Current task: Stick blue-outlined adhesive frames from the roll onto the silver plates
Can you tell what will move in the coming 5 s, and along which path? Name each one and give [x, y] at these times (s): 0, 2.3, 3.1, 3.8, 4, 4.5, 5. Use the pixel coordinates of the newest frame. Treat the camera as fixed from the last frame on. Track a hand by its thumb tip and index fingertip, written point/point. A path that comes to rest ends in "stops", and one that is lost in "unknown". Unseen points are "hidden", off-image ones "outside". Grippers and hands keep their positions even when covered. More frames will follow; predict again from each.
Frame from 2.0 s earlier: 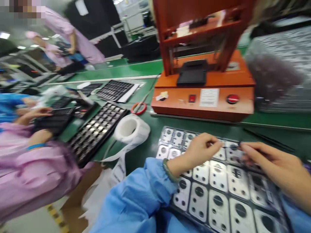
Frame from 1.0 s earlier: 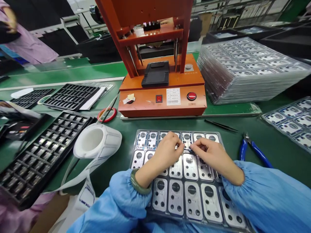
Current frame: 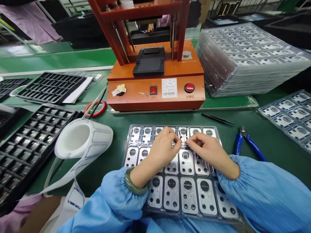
silver plate with holes: [183, 135] [140, 157] [135, 154] [133, 160] [132, 161] [132, 165] [132, 172]
blue-outlined adhesive frame: [183, 137] [141, 156] [137, 156] [135, 162] [134, 162] [134, 167] [134, 173]
left hand: [179, 140]/[179, 144] [139, 168]/[138, 167] [134, 167]/[132, 165] [133, 167]/[132, 162] [131, 169]/[132, 163] [130, 169]/[133, 170] [125, 173]/[132, 173]

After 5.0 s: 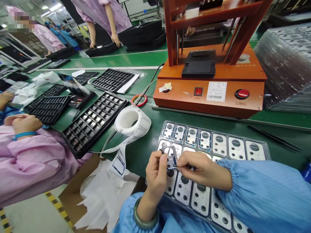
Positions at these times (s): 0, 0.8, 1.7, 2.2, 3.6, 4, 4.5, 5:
silver plate with holes: [170, 157] [168, 166] [167, 164] [176, 173] [172, 171] [168, 161] [192, 144] [220, 144]
blue-outlined adhesive frame: [170, 159] [168, 167] [168, 165] [177, 175] [172, 172] [168, 161] [192, 146] [220, 145]
left hand: [163, 157]/[167, 159] [157, 159]/[165, 164] [157, 157]/[163, 163] [168, 161]/[170, 172] [164, 157]/[168, 162] [157, 153]/[161, 154] [157, 156]/[162, 147] [161, 154]/[166, 152]
right hand: [179, 168]/[180, 171] [179, 176]/[181, 178] [176, 169]/[178, 170] [177, 162]/[181, 168] [175, 167]/[182, 173] [178, 174]/[180, 176] [200, 154]/[205, 162] [226, 151]/[234, 162]

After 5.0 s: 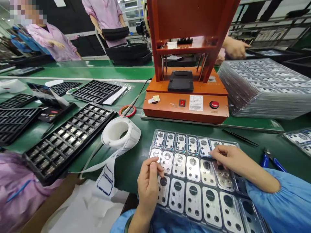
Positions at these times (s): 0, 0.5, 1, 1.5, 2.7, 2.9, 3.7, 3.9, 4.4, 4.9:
white roll of adhesive frames: [120, 134] [120, 134] [120, 134] [120, 134] [120, 134] [120, 134] [117, 135] [120, 135] [123, 131] [127, 123]
left hand: [154, 163]/[158, 161] [156, 163]/[159, 161] [157, 162]/[159, 161] [158, 162]/[159, 160] [134, 200]/[137, 193] [114, 196]/[104, 193] [121, 165]/[121, 160] [121, 172]/[124, 167] [114, 194]/[120, 188] [110, 203]/[114, 195]
right hand: [210, 153]/[218, 161] [215, 152]/[222, 160] [217, 172]/[228, 175] [213, 167]/[222, 174] unknown

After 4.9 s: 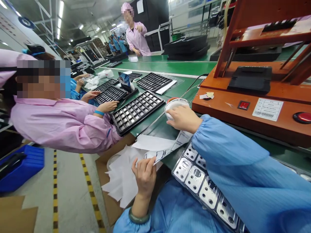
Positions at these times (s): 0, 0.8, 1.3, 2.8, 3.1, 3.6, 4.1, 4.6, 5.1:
white backing paper strip: [152, 143] [152, 143] [165, 134] [140, 139] [141, 138] [141, 136] [134, 145] [127, 168] hidden
left hand: [153, 162]/[156, 158] [160, 143]/[162, 143] [146, 137]/[147, 139] [174, 125]/[172, 126] [179, 122]/[174, 123] [176, 126]/[175, 129] [130, 137]/[129, 136] [135, 159]/[137, 155] [145, 152]/[146, 150]
right hand: [168, 123]/[169, 116] [180, 128]/[178, 121] [185, 121]/[182, 119] [182, 120]/[179, 118] [179, 119]/[177, 118] [177, 118]/[176, 118] [177, 117]/[175, 117] [174, 115]/[174, 116] [163, 153]/[162, 152]

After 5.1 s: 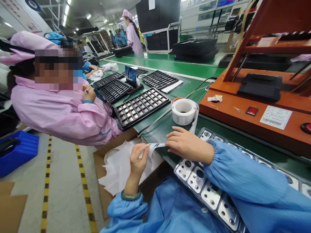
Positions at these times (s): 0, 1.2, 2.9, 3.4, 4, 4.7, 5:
blue-outlined adhesive frame: [154, 149] [193, 153] [232, 182] [305, 188] [287, 185] [279, 181] [276, 180]
left hand: [148, 148]/[149, 146] [190, 160]/[191, 151] [233, 181]/[231, 182] [306, 185]/[295, 187] [291, 177]/[284, 179] [286, 180]/[282, 184] [285, 180]/[282, 183]
right hand: [168, 150]/[167, 149] [209, 153]/[212, 158] [247, 189]/[245, 191] unknown

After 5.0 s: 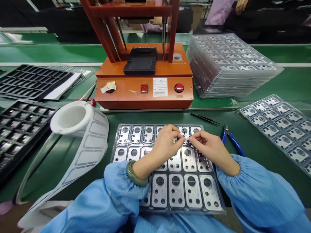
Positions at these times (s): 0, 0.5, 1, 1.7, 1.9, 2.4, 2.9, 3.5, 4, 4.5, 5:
silver plate with holes: [184, 134] [184, 134] [184, 134] [184, 134] [187, 135] [191, 129] [171, 153] [150, 175] [137, 182] [141, 183] [150, 191]
blue-outlined adhesive frame: [186, 135] [186, 136] [186, 136] [186, 136] [187, 136] [192, 131] [171, 156] [150, 178] [137, 184] [141, 184] [150, 193]
left hand: [184, 138]/[184, 141] [182, 137]/[183, 140] [182, 139]/[182, 140] [183, 141]/[183, 140] [184, 139]/[184, 140] [179, 135]/[177, 125] [168, 162]/[176, 153] [141, 177]/[147, 168] [124, 176]/[132, 177] [127, 174]/[135, 180] [141, 177]/[144, 188]
right hand: [190, 139]/[191, 142] [189, 138]/[190, 142] [191, 140]/[189, 142] [192, 141]/[193, 145] [193, 140]/[192, 141] [198, 141]/[198, 141] [181, 162]/[181, 166] [162, 185]/[159, 189] [147, 191]/[144, 190] [143, 182]/[152, 187] [144, 177]/[152, 177]

